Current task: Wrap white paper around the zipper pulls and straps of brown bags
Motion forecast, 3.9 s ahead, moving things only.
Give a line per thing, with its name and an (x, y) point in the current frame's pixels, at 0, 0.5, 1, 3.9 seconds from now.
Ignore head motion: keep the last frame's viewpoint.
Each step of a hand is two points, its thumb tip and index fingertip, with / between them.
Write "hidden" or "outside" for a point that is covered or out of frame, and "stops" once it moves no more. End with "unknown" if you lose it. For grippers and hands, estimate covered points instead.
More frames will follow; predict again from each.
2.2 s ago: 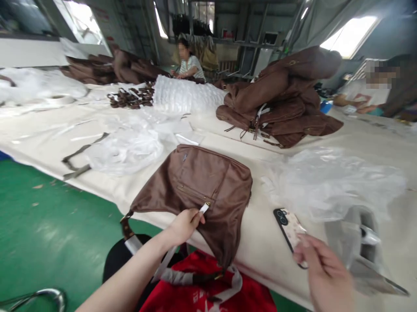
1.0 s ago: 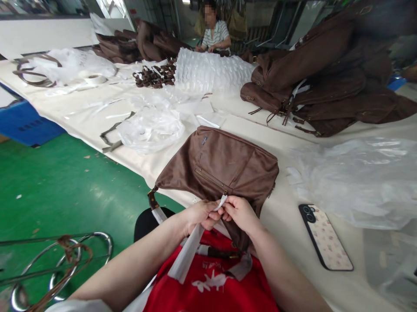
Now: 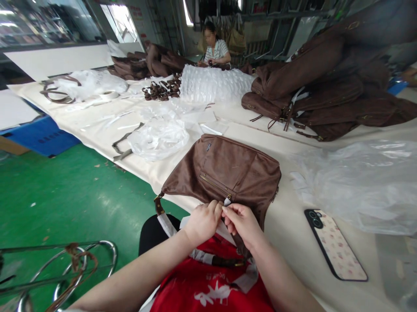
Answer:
long white paper strip: (223, 224) (199, 247) (189, 249) hidden
left hand: (219, 216)/(222, 212) (224, 208)/(219, 213) (222, 211)/(220, 216) unknown
right hand: (222, 206)/(223, 216) (223, 209)/(224, 216) (223, 207)/(223, 215) (279, 116)/(290, 113)

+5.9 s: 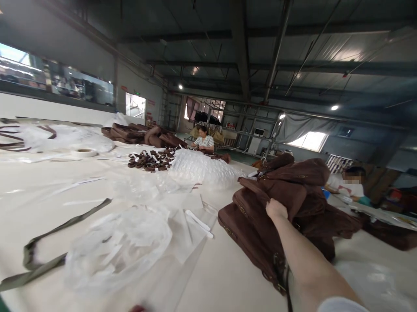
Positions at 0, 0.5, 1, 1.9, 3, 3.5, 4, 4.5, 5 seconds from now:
brown leather bag: (277, 193) (318, 200) outside outside outside outside outside outside outside
right hand: (269, 201)/(269, 203) outside outside outside unknown

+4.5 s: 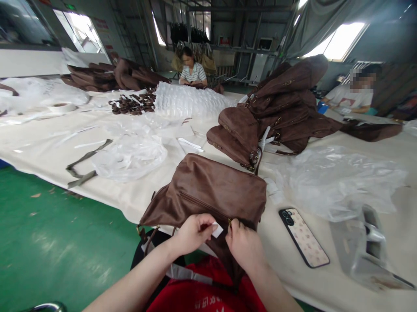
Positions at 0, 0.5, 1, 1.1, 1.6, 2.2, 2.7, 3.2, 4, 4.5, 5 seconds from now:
small white paper piece: (217, 230) (219, 231) (225, 221) stops
left hand: (218, 224)/(216, 231) (222, 228)/(220, 233) (225, 224)/(228, 231) (226, 223)/(228, 231) (228, 224)/(229, 229) (225, 228)/(230, 226) (223, 223)/(228, 228) (222, 237)/(227, 225) (228, 226)/(226, 228) unknown
right hand: (234, 228)/(234, 230) (234, 228)/(232, 233) (230, 232)/(229, 236) (229, 232)/(228, 234) (233, 231)/(229, 234) (232, 224)/(227, 226) (227, 223)/(222, 229) (228, 224)/(223, 231) (263, 240)/(257, 247) (402, 268)/(390, 268) (403, 296)/(391, 300)

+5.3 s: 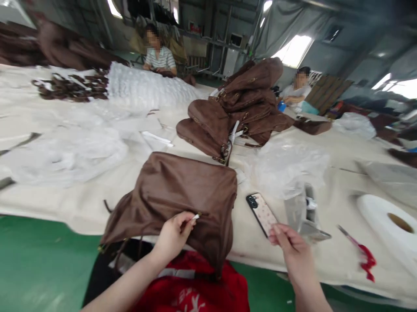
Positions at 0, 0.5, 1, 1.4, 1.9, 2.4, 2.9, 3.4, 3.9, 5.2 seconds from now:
left hand: (192, 222)/(193, 224) (188, 225)/(189, 219) (191, 224)/(198, 224) (189, 229)/(196, 224) (190, 226)/(190, 223) (187, 236)/(196, 224) (196, 212)/(197, 213) (196, 212)/(195, 213) (196, 212)/(195, 213) (200, 210)/(199, 209)
right hand: (275, 231)/(272, 233) (193, 222)/(194, 228) (194, 224)/(192, 230) (193, 223)/(194, 231) (196, 225)/(195, 229) (197, 222)/(197, 232) (196, 222)/(192, 223) (196, 224)/(197, 221) (202, 221)/(200, 222) (201, 222)/(202, 226)

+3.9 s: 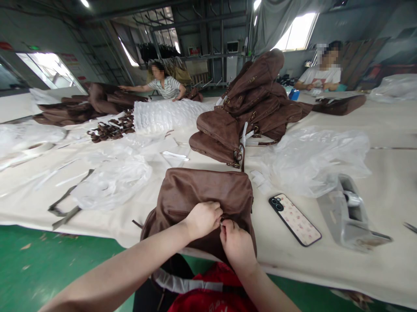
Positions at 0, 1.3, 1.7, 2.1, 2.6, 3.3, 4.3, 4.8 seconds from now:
brown leather bag: (203, 204) (207, 204) (208, 204) (207, 204) (205, 207) (201, 200) (219, 186) (218, 183)
left hand: (218, 218)/(217, 220) (222, 217)/(221, 216) (218, 220)/(220, 209) (223, 221)/(217, 210) (109, 230)/(117, 227) (143, 232)/(143, 247) (209, 209)/(200, 182) (211, 205)/(200, 181)
right hand: (226, 228)/(225, 229) (225, 229)/(226, 233) (224, 229)/(225, 233) (223, 230)/(225, 235) (212, 241)/(218, 234) (219, 229)/(214, 219) unknown

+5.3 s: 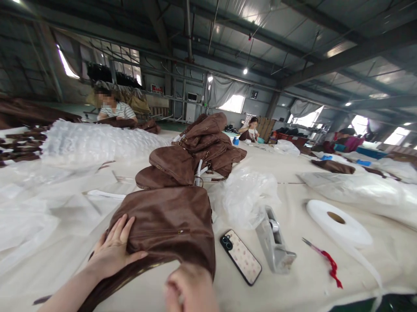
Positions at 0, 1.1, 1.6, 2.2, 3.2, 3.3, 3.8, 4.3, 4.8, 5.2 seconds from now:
brown leather bag: (163, 225) (164, 240) (164, 240) (152, 250) (146, 252) (146, 252) (151, 247) (151, 246) (154, 245) (164, 245)
left hand: (143, 249)/(133, 219) (145, 286)/(150, 260) outside outside outside outside outside outside outside outside
right hand: (164, 289)/(168, 290) (257, 232)/(257, 234) outside outside outside outside outside outside outside outside

